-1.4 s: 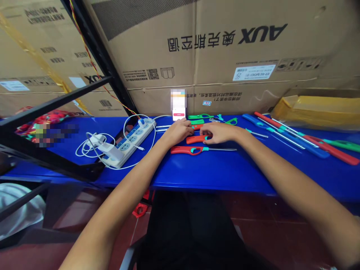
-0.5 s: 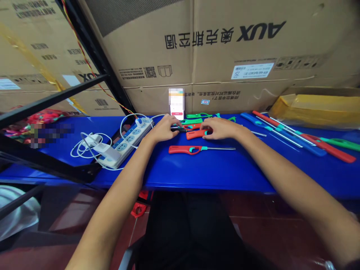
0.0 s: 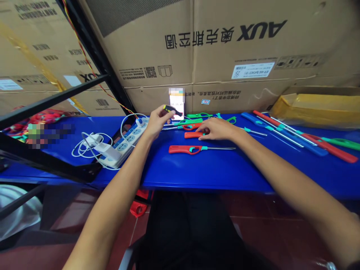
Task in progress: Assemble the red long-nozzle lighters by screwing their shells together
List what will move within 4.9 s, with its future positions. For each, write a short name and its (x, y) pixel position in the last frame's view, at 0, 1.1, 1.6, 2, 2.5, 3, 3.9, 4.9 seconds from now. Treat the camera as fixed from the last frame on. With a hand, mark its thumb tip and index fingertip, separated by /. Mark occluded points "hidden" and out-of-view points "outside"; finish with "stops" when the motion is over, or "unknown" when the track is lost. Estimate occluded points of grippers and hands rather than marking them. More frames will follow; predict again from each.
black and yellow screwdriver: (173, 111) (187, 129) (184, 131) (186, 132) stops
left hand: (176, 113)/(174, 112) (188, 131)/(191, 127) (177, 125)/(181, 124) (178, 134)/(183, 133) (183, 131)/(182, 132) (179, 131)/(179, 132) (181, 132)/(181, 133) (172, 132)/(176, 132)

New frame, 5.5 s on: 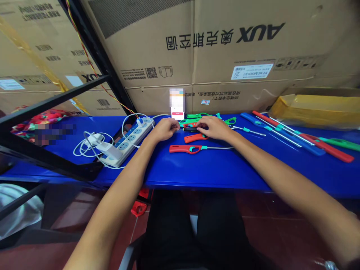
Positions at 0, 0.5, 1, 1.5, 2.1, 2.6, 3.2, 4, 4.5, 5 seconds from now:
black and yellow screwdriver: (191, 128) (192, 129) (192, 124) (197, 117) (201, 119) stops
left hand: (176, 129)/(179, 131) (179, 129)/(180, 130) (179, 126)/(179, 127) (180, 128)/(182, 129) (185, 131)/(188, 132) (188, 134)/(190, 132) (187, 131)/(186, 132) (186, 131)/(184, 133) stops
right hand: (198, 128)/(196, 129) (197, 131)/(195, 131) (198, 124)/(198, 123) (198, 114)/(202, 114) (201, 111)/(208, 115) (203, 105)/(208, 113) (205, 103)/(210, 111) (201, 108)/(210, 114) (201, 110)/(211, 116) (203, 117)/(203, 111)

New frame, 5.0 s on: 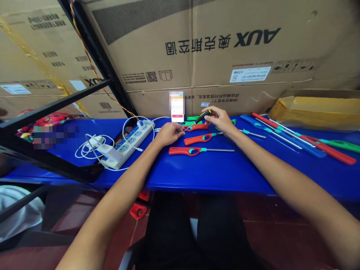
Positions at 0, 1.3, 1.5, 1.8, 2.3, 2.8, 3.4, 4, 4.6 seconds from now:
right hand: (202, 119)/(202, 113) (202, 122)/(203, 116) (201, 120)/(202, 117) (200, 116)/(210, 125) (199, 117)/(204, 118) (203, 114)/(208, 115) (199, 114)/(206, 116) (201, 116)/(205, 115) (201, 116)/(202, 113)

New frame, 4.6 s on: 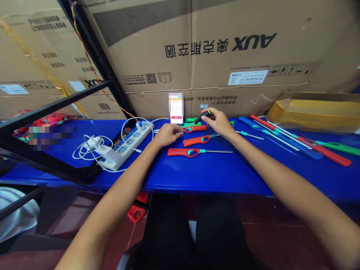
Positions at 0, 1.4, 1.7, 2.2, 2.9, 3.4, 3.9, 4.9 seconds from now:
right hand: (200, 118)/(201, 115) (201, 117)/(201, 115) (199, 118)/(201, 116) (197, 116)/(209, 121) (197, 119)/(202, 118) (201, 117)/(204, 117) (201, 117)/(204, 118) (202, 124)/(204, 122)

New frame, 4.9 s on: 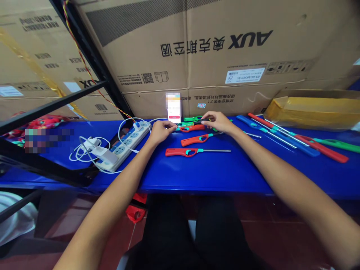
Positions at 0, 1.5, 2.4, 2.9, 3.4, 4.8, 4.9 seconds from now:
right hand: (200, 123)/(202, 121) (199, 122)/(202, 120) (198, 119)/(202, 121) (198, 123)/(201, 120) (198, 114)/(200, 120) (198, 122)/(197, 120) (198, 123)/(197, 121)

